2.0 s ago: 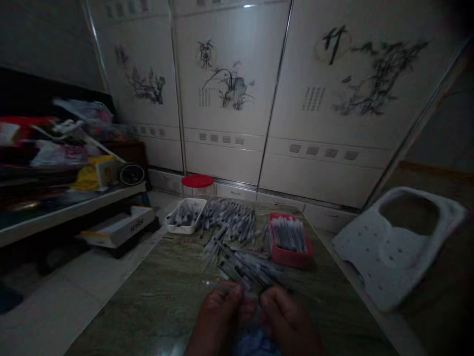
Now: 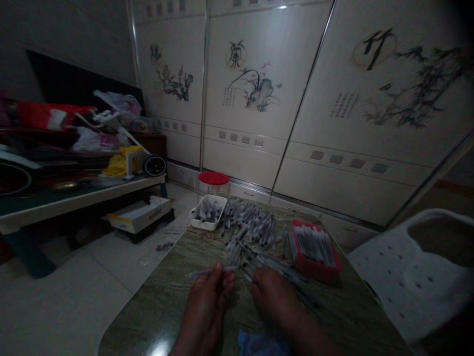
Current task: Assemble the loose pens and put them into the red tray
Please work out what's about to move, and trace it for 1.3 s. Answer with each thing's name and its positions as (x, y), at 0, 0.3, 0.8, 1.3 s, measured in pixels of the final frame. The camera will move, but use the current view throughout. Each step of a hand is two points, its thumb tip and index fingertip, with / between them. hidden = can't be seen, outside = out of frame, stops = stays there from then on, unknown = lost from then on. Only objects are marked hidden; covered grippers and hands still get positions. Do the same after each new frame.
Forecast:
clear plastic pen: (212, 271) (212, 272) (231, 277) (257, 285)
left hand: (222, 268)/(224, 270) (223, 268)/(223, 270) (245, 273)/(241, 278) (266, 280)/(259, 285)
right hand: (257, 285)/(254, 290) (259, 293)/(254, 296) (274, 297)/(272, 301) (290, 295)/(287, 299)

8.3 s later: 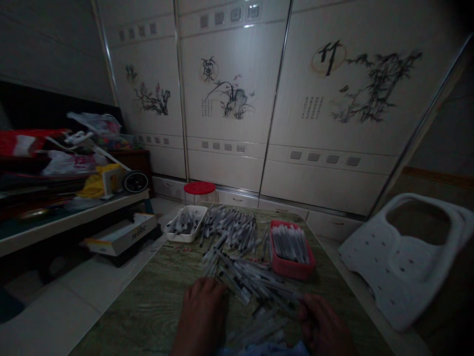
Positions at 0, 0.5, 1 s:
left hand: (223, 297)/(231, 296) (220, 301)/(227, 307) (216, 292)/(221, 286)

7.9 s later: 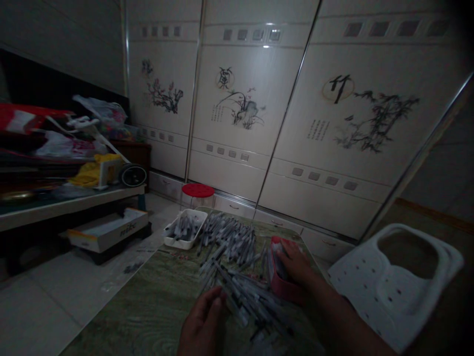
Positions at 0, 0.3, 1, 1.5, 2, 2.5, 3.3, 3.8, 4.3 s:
left hand: (224, 297)/(222, 291) (207, 293)/(203, 287) (181, 293)/(182, 287) (181, 292)/(182, 287) (186, 294)/(185, 288) (188, 293)/(188, 288) stops
right hand: (278, 254)/(282, 245) (285, 250)/(286, 243) (240, 313)/(237, 317) (233, 317)/(228, 320) (239, 311)/(237, 314) (242, 315)/(241, 320) (269, 303)/(265, 307) (269, 326)/(262, 326) (271, 307)/(261, 302)

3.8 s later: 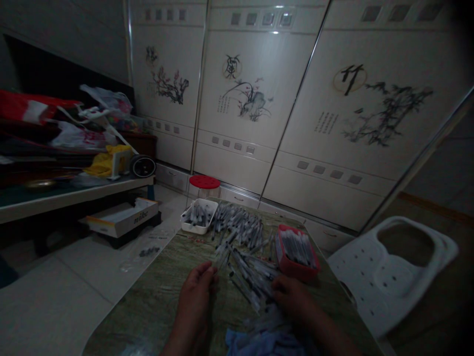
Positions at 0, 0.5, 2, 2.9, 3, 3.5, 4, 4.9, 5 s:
translucent pen barrel: hidden hidden (215, 269) (212, 261) (215, 267) (219, 274) (215, 274) (224, 283) (225, 283)
black ink refill: hidden hidden hidden hidden hidden (233, 287) (241, 285) (266, 273) (264, 274)
left hand: (216, 266)/(212, 264) (216, 266)/(212, 264) (222, 266)/(222, 273) (220, 269)/(219, 270) (224, 274)/(220, 276) (231, 283)/(223, 280) (225, 274)/(217, 274) (232, 288)/(237, 278) (232, 289)/(238, 279)
right hand: (279, 296)/(273, 296) (281, 282)/(272, 277) (261, 298)/(259, 304) unknown

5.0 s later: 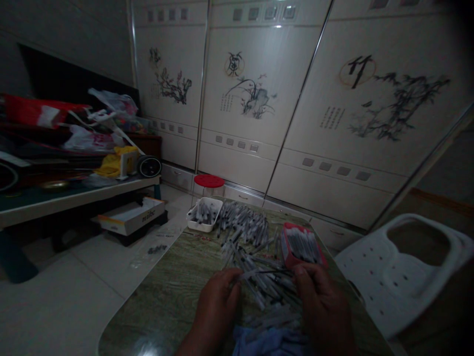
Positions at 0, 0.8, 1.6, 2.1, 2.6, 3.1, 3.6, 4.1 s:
translucent pen barrel: (232, 279) (228, 273) (224, 268) (239, 282) (266, 292) (271, 293) (271, 295) (273, 299)
small pen tip: hidden hidden hidden (270, 290) (288, 297) (288, 297) (284, 299) hidden
left hand: (238, 285)/(244, 276) (234, 280)/(236, 268) (225, 274)/(229, 264) (239, 288)/(248, 276) (258, 297)/(269, 290) (259, 299)/(269, 291) (258, 301)/(269, 293) (257, 305)/(269, 298)
right hand: (298, 268)/(292, 275) (278, 273)/(270, 273) (241, 274)/(235, 276) (272, 287)/(270, 291) (290, 297)/(289, 300) (289, 296)/(288, 302) (287, 299)/(283, 301) (287, 300)/(285, 311)

